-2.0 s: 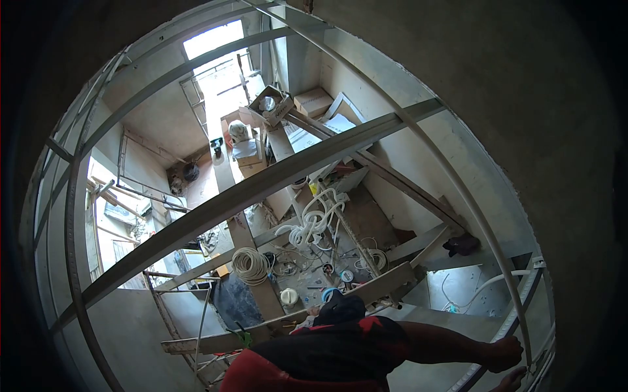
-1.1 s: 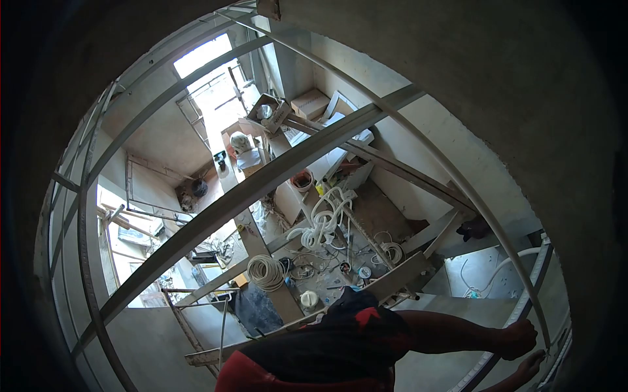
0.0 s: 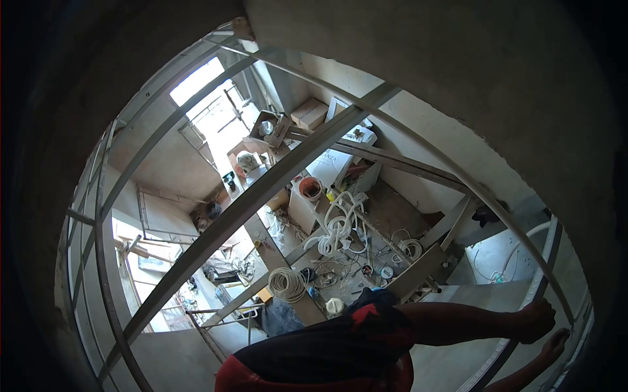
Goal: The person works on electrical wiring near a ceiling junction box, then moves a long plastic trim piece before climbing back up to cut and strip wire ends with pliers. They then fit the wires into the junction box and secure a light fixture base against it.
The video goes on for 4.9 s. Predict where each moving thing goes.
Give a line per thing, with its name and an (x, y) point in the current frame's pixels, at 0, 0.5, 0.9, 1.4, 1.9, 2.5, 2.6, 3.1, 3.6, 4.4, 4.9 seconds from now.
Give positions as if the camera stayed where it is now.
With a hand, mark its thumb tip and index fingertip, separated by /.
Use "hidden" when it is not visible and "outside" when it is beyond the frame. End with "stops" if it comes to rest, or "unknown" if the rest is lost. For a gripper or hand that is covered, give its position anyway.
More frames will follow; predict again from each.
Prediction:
long white conduit with protruding wires: (437, 155) (437, 155) (512, 233) (509, 230) (507, 228) stops
left hand: (534, 330)/(536, 324) (547, 327)/(543, 321) (576, 325)/(580, 321) (574, 332)/(575, 329) (570, 334)/(573, 331) (573, 331)/(575, 329) (574, 332)/(576, 331) (575, 330)/(575, 329) (575, 329)/(576, 327) (569, 333)/(573, 330) (570, 331)/(574, 329)
right hand: (562, 328)/(565, 328) (568, 332)/(569, 330) (567, 335)/(568, 332) (567, 338)/(566, 335) (565, 342)/(564, 336) (568, 344)/(565, 339) (568, 343)/(565, 338) (569, 340)/(566, 338) (570, 340)/(567, 336) (568, 338)/(561, 337) (563, 342)/(564, 341)

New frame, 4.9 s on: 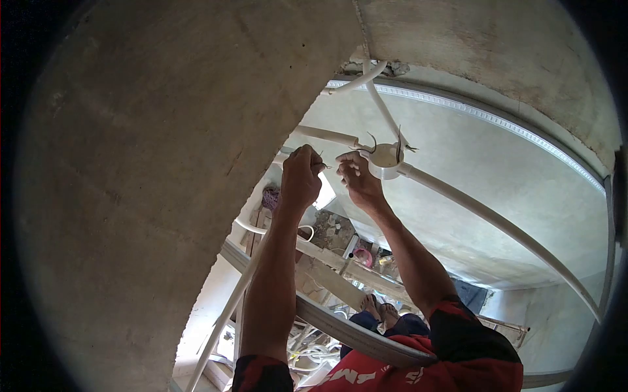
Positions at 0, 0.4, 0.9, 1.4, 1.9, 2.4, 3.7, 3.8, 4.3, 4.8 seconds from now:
left hand: (318, 163)/(314, 160) (320, 163)/(314, 161) (320, 169)/(315, 163) (302, 164)/(315, 158) (301, 158)/(310, 153) (302, 159)/(306, 153) (298, 154)/(306, 152) stops
right hand: (336, 162)/(336, 160) (333, 172)/(331, 166) (321, 183)/(324, 182) (329, 184)/(324, 188) (332, 259)/(335, 261) (332, 276)/(333, 274) (333, 280)/(334, 278) stops

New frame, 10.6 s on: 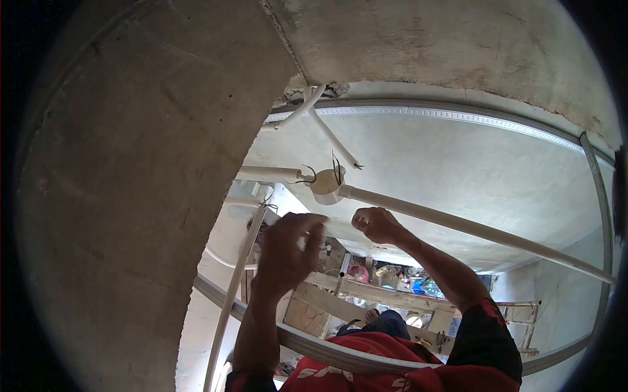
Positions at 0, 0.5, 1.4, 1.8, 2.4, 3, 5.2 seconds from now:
left hand: (320, 227)/(322, 216) (349, 264)/(348, 262) (334, 252)/(332, 247) (405, 299)/(397, 296) (403, 338)/(401, 330) (382, 294)/(387, 287) unknown
right hand: (355, 222)/(356, 221) (359, 230)/(361, 226) (478, 290)/(482, 283) (543, 333)/(552, 314) (543, 347)/(544, 340) (534, 364)/(542, 346) unknown

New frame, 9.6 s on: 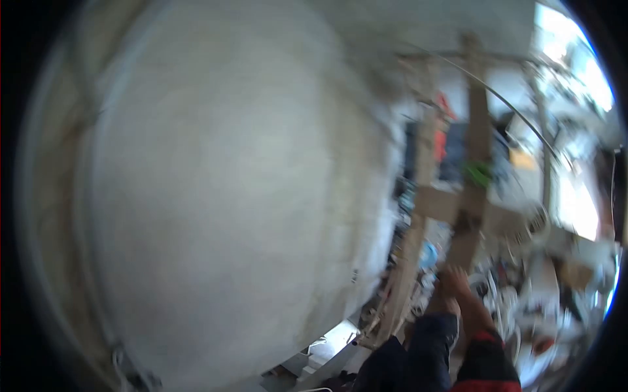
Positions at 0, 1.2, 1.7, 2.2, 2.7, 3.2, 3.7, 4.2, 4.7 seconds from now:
yellow-handled cutting pliers: hidden hidden (131, 379) (141, 358) (123, 352) (121, 347) (126, 347) stops
left hand: outside (152, 385)/(154, 384) (131, 367)/(123, 366) (123, 358)/(119, 359) (116, 357)/(118, 357) (116, 355)/(121, 354) (119, 355)/(124, 354) stops

